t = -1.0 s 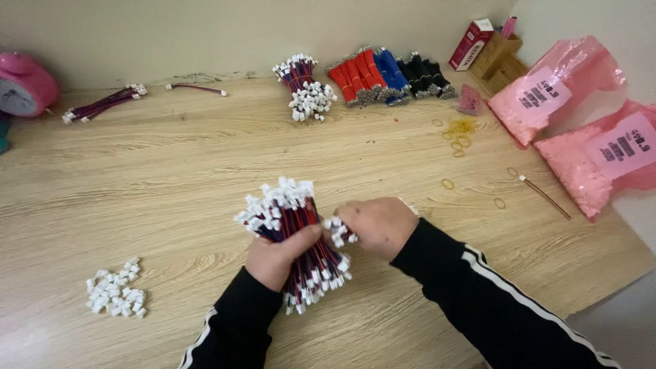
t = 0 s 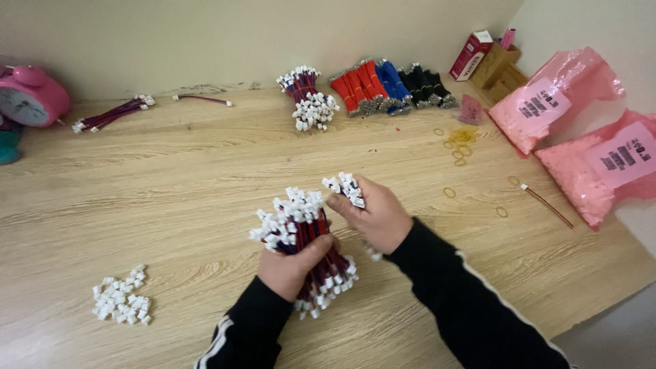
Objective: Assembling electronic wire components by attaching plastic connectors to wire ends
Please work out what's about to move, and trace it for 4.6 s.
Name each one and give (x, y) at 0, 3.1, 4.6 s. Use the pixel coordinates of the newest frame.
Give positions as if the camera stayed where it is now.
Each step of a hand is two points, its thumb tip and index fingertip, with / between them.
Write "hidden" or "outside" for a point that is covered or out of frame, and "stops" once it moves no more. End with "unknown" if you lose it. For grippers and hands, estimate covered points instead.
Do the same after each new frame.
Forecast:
thick bundle of multicolored wires with white connectors: (305, 251) (333, 265) (311, 273)
left hand: (347, 244)/(332, 227) (354, 273)/(359, 266) (347, 269)/(344, 264)
right hand: (329, 193)/(344, 202) (500, 198)/(505, 201) (386, 269)/(382, 255)

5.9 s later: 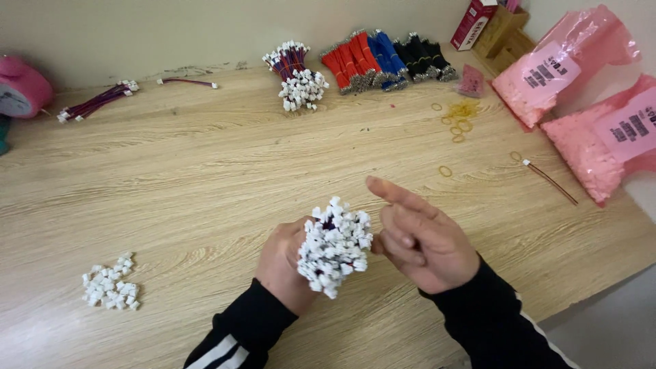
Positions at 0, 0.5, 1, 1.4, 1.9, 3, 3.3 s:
thick bundle of multicolored wires with white connectors: (333, 249) (342, 252) (337, 217) (307, 214) (321, 247) (297, 155) (238, 68)
yellow rubber band: hidden hidden hidden (298, 215) hidden hidden (241, 63)
left hand: (345, 251)/(343, 246) (330, 252)/(342, 221) (315, 232)/(313, 225) (317, 224)/(313, 230) (355, 253)/(352, 222) (289, 154)/(278, 137) (240, 64)/(220, 63)
right hand: (393, 219)/(371, 184) (373, 256)/(342, 219) (361, 254)/(333, 238) (327, 242)/(310, 217) (314, 246)/(299, 206) (291, 136)/(321, 100) (318, 154)/(330, 135)

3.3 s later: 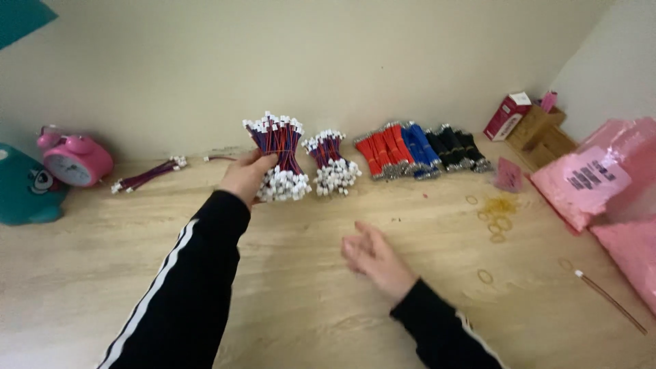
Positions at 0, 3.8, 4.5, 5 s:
blue wire bundle: hidden hidden (418, 136) (357, 274)
left hand: (280, 155)/(262, 150) (357, 337)/(357, 342) unknown
right hand: (347, 247)/(359, 224) (392, 193)/(387, 182) (421, 147)/(430, 151) (368, 295)/(378, 290)

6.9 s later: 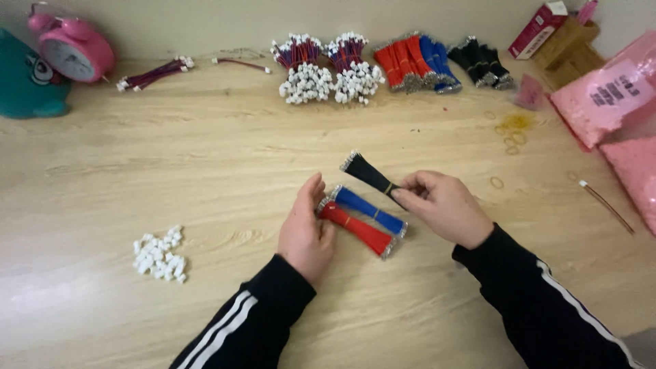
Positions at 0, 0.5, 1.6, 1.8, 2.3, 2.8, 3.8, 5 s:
red wire bundle: (355, 227) (355, 227) (354, 211) (332, 212) (309, 180) (308, 183) (301, 180) (321, 217)
blue wire bundle: (370, 211) (368, 209) (377, 192) stops
black wire bundle: (377, 179) (397, 185) stops
yellow rubber band: (347, 221) (347, 221) (344, 209) (323, 215) (302, 188) (305, 189) (297, 190) (323, 211)
left hand: (326, 228)/(318, 176) (332, 224)/(323, 180) (340, 230)/(343, 188) (328, 227)/(332, 204) (310, 202)/(302, 179) (302, 200)/(305, 181) (294, 195)/(290, 177) (310, 226)/(312, 200)
right hand: (397, 194)/(399, 190) (377, 221)/(375, 204) (362, 224)/(356, 178) (340, 221)/(331, 177) (299, 196)/(298, 189) (310, 191)/(311, 189) (304, 204)/(302, 195) (323, 185)/(319, 177)

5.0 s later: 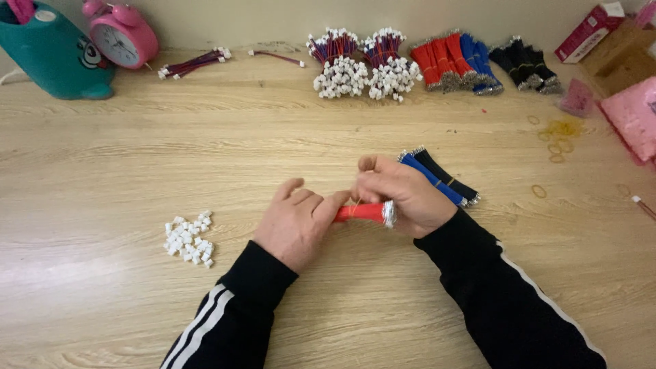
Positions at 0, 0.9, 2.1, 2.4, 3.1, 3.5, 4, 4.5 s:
red wire bundle: (351, 212) (345, 191) (343, 187) (329, 183) (321, 179) (324, 180) (327, 185) (336, 187)
yellow rubber band: (355, 206) (345, 192) (348, 186) (333, 185) (318, 188) (327, 187) (337, 181) (363, 175)
left hand: (340, 220)/(344, 193) (339, 199)/(351, 183) (338, 198)/(342, 182) (328, 186)/(333, 175) (318, 191)/(315, 172) (328, 195)/(312, 175) (328, 200)/(313, 188) (336, 202)/(334, 192)
right hand: (358, 178)/(354, 170) (378, 161)/(372, 125) (386, 154)/(386, 111) (363, 178)/(363, 134) (324, 201)/(326, 194) (342, 190)/(342, 197) (353, 173)/(350, 182) (367, 165)/(364, 169)

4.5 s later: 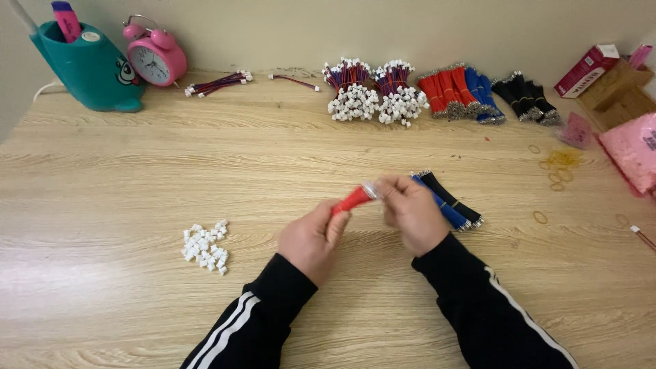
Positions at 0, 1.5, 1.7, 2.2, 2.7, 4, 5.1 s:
red wire bundle: (347, 203) (339, 194) (329, 186) (329, 188) (337, 192) (355, 243) (336, 268)
yellow rubber band: (373, 193) hidden hidden hidden hidden (483, 195) (483, 195)
left hand: (346, 216)/(345, 208) (335, 206)/(337, 198) (322, 193)/(342, 199) (323, 196)/(342, 201) (333, 203)/(353, 207) (343, 226)/(334, 198) (310, 257)/(303, 239)
right hand: (376, 183)/(374, 188) (402, 171)/(400, 174) (405, 180)/(406, 182) (472, 171)/(469, 174) (463, 202)/(467, 182) (331, 236)/(343, 252) (335, 222)/(333, 229)

